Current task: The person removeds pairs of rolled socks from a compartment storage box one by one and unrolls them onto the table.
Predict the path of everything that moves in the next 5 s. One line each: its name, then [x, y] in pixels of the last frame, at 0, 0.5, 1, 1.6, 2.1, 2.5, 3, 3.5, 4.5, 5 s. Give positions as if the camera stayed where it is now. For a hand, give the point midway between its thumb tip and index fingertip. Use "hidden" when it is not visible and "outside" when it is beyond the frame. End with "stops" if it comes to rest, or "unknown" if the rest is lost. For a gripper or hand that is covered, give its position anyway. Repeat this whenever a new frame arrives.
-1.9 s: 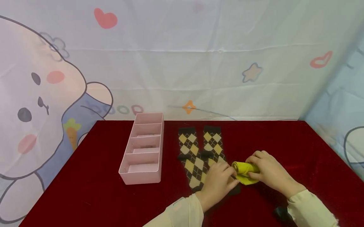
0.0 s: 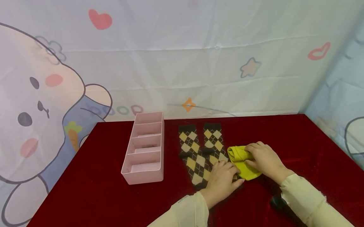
yellow sock with bear picture: [236, 162] [237, 161] [236, 160] [236, 158] [235, 158] [235, 158] [235, 157] [234, 155] hidden hidden
right hand: [240, 152] [238, 148] [236, 143] [235, 139] [234, 138] [233, 139] [234, 136] [234, 131] [231, 129] [228, 130]

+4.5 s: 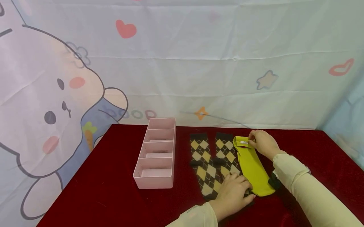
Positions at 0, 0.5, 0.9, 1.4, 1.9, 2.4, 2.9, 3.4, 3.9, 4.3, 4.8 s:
yellow sock with bear picture: [253, 167] [252, 167] [252, 167] [252, 166] [251, 165] [250, 164] [250, 164] [249, 162] [250, 161] [250, 159] [257, 158]
left hand: [248, 188] [248, 188] [248, 188] [248, 188] [247, 188] [248, 189] [251, 189] [250, 186] [250, 183] [250, 180] [256, 180]
right hand: [244, 140] [240, 141] [239, 140] [240, 138] [240, 132] [239, 130] [240, 131] [238, 133] [239, 132] [243, 128] [249, 126]

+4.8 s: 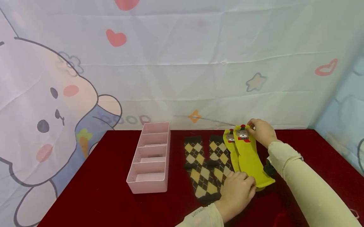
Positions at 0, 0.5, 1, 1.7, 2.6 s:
yellow sock with bear picture: [250, 158] [257, 159] [263, 160] [263, 166] [264, 167]
left hand: [249, 180] [257, 182] [266, 185] [264, 190] [264, 191]
right hand: [242, 127] [248, 129] [252, 131] [251, 136] [253, 137]

